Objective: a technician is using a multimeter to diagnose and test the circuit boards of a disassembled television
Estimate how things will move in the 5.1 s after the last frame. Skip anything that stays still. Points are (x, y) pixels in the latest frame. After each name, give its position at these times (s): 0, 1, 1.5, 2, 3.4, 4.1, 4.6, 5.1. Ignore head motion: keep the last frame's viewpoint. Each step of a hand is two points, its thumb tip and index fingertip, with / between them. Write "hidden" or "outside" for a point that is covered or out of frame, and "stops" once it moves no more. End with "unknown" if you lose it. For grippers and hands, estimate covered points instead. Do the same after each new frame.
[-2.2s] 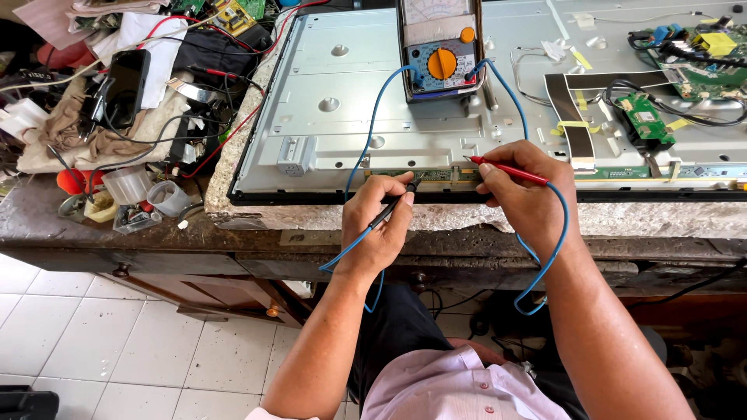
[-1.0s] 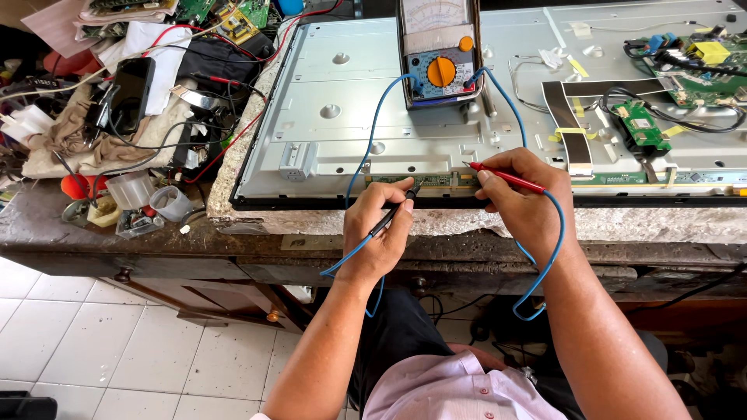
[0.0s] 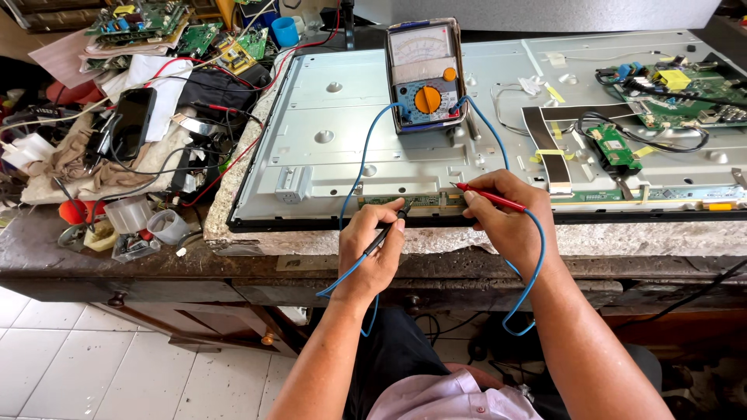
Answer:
red multimeter probe: (490, 197) (485, 174) (468, 169) stops
right hand: (468, 196)/(466, 189) (467, 184)/(465, 179) (463, 194)/(463, 169) (545, 247)/(533, 271) (534, 246)/(531, 270) stops

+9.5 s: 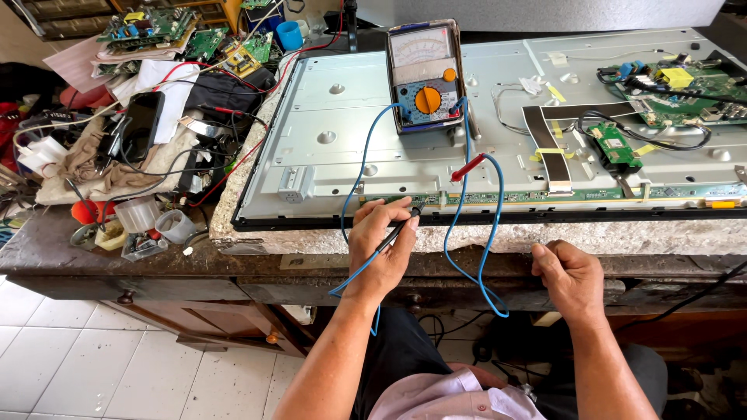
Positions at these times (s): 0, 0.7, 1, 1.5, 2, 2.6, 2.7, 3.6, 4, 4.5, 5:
red multimeter probe: (468, 167) (468, 167) (468, 167) (468, 167) (468, 167) (468, 167) (468, 167) (468, 167) (475, 150) (464, 201) (461, 200)
left hand: (415, 219)/(407, 221) (416, 221)/(406, 222) (415, 220)/(407, 222) (406, 223)/(398, 225) (398, 224)/(392, 225) (397, 224)/(393, 225) (397, 223)/(392, 226) (402, 220)/(394, 226) stops
right hand: (536, 246)/(533, 270) (537, 246)/(534, 269) (536, 246)/(534, 269) (536, 246)/(535, 272) (537, 247)/(541, 275) (537, 246)/(540, 275) (536, 247)/(540, 275) (487, 192)/(504, 174) (453, 143)/(453, 154) (443, 205)/(442, 194) (441, 202)/(440, 193)

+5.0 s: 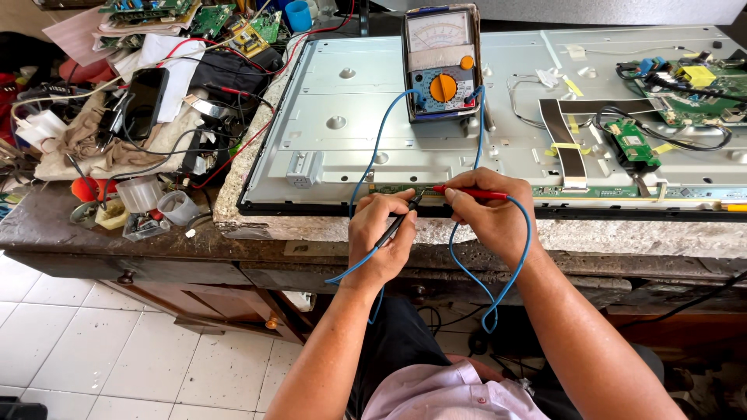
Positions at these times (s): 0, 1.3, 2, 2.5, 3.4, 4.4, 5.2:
red multimeter probe: (472, 192) (469, 208) stops
black multimeter probe: (398, 223) (392, 212) (391, 206) (390, 202) (386, 190) stops
left hand: (413, 210)/(406, 215) (407, 201)/(400, 204) (405, 198)/(402, 199) (404, 198)/(403, 197) (405, 190)/(403, 190) stops
right hand: (451, 194)/(450, 184) (454, 205)/(447, 198) (452, 208)/(443, 203) (449, 205)/(441, 203) (448, 203)/(441, 200) stops

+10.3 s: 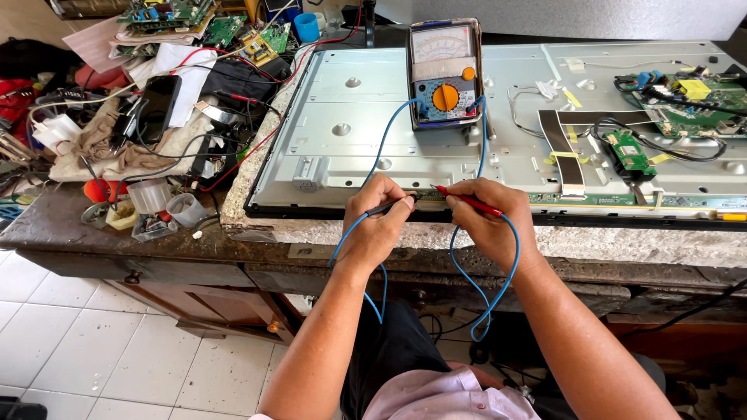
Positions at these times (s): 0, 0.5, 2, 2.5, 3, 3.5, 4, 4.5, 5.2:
red multimeter probe: (469, 201) (469, 201) (469, 201) (469, 201) (470, 211) (467, 211) (468, 212) (508, 240) (596, 277)
black multimeter probe: (392, 204) (392, 206) (393, 206) (392, 207) (392, 206) (391, 203) (393, 201) (311, 157) (280, 142)
left hand: (407, 201)/(404, 202) (405, 203)/(403, 205) (408, 204)/(405, 205) (408, 204)/(405, 206) (406, 203)/(403, 204) (406, 197)/(403, 200) (408, 197)/(405, 199) (323, 146)/(316, 149) (295, 136)/(288, 138)
right hand: (452, 201)/(448, 191) (452, 201)/(450, 192) (452, 202)/(450, 192) (451, 202)/(449, 192) (451, 210)/(447, 200) (450, 210)/(445, 202) (450, 209)/(445, 201) (480, 245)/(481, 232) (568, 270)/(571, 257)

